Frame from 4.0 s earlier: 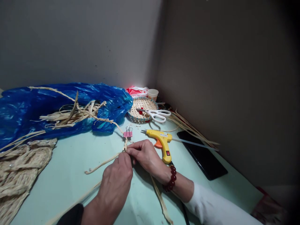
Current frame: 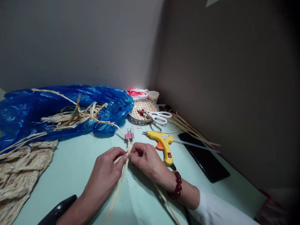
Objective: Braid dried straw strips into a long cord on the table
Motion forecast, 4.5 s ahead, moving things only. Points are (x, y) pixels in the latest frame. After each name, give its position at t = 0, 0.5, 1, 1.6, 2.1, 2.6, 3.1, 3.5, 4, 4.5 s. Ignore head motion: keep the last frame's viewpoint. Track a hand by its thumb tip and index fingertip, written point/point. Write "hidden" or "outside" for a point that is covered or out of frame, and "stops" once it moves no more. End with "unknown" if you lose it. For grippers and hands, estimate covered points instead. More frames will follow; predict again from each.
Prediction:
left hand: (127, 154)/(127, 161) (128, 168)/(133, 168) (130, 172)/(134, 169) (131, 152)/(131, 162) (133, 154)/(132, 160) (133, 157)/(131, 160) (132, 157)/(131, 157) (130, 156)/(131, 157) (126, 157)/(128, 159) (128, 171)/(136, 167)
right hand: (132, 156)/(134, 160) (133, 158)/(132, 162) (130, 157)/(132, 160) (134, 156)/(134, 164) (136, 156)/(139, 163) (131, 174)/(125, 174) (129, 164)/(132, 165) (129, 160)/(131, 164) (131, 154)/(130, 164) (134, 158)/(142, 168)

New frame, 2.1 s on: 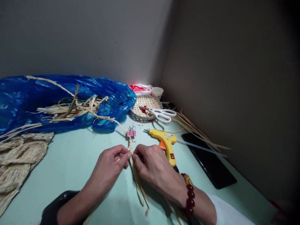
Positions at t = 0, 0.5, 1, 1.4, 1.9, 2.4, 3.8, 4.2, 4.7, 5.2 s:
left hand: (133, 153)/(131, 159) (132, 156)/(130, 159) (131, 155)/(131, 156) (130, 155)/(131, 156) (125, 156)/(128, 158) (127, 171)/(135, 167) (131, 157)/(126, 165) (132, 158)/(127, 166) (131, 159)/(129, 168) (129, 156)/(127, 166)
right hand: (136, 155)/(138, 163) (130, 175)/(123, 174) (128, 163)/(131, 165) (128, 159)/(130, 164) (131, 153)/(129, 163) (134, 158)/(143, 168) (143, 176)/(136, 175) (132, 180)/(126, 178) (130, 158)/(131, 167) (133, 156)/(133, 163)

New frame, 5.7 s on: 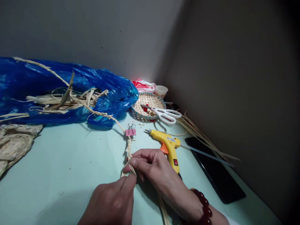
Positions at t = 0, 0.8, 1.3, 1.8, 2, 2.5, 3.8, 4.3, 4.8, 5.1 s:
braided straw cord: (129, 146) (131, 146) (129, 148) (128, 149) (128, 149) (129, 149) (128, 151) (127, 153) stops
left hand: (125, 188)/(136, 183) (140, 164)/(133, 165) (134, 161)/(120, 173) (132, 164)/(123, 176) (130, 163)/(123, 176) (131, 170)/(126, 180) (134, 164)/(130, 171) (128, 164)/(122, 178) (129, 167)/(119, 180) (133, 175)/(126, 184)
right hand: (131, 161)/(129, 172) (129, 161)/(127, 167) (139, 166)/(140, 177) (125, 195)/(119, 189) (135, 165)/(137, 166) (130, 162)/(129, 172) (127, 167)/(130, 173) (135, 173)/(136, 183) (125, 200)/(119, 197) (126, 175)/(125, 177)

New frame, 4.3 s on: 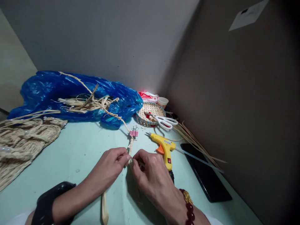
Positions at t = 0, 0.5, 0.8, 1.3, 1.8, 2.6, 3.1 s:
left hand: (130, 155)/(125, 165) (132, 156)/(123, 166) (134, 161)/(128, 169) (125, 157)/(121, 170) (123, 179)/(133, 177) (134, 156)/(130, 160) (129, 160)/(125, 164)
right hand: (136, 161)/(136, 169) (126, 179)/(122, 177) (129, 159)/(128, 163) (132, 159)/(129, 169) (131, 162)/(138, 173) (132, 162)/(127, 174) (131, 174)/(126, 178)

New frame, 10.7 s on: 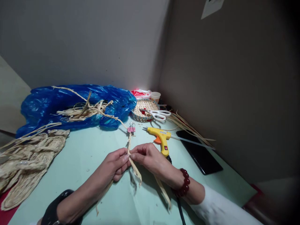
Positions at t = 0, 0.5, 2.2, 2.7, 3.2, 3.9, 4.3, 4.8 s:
right hand: (130, 157)/(129, 163) (130, 182)/(125, 176) unknown

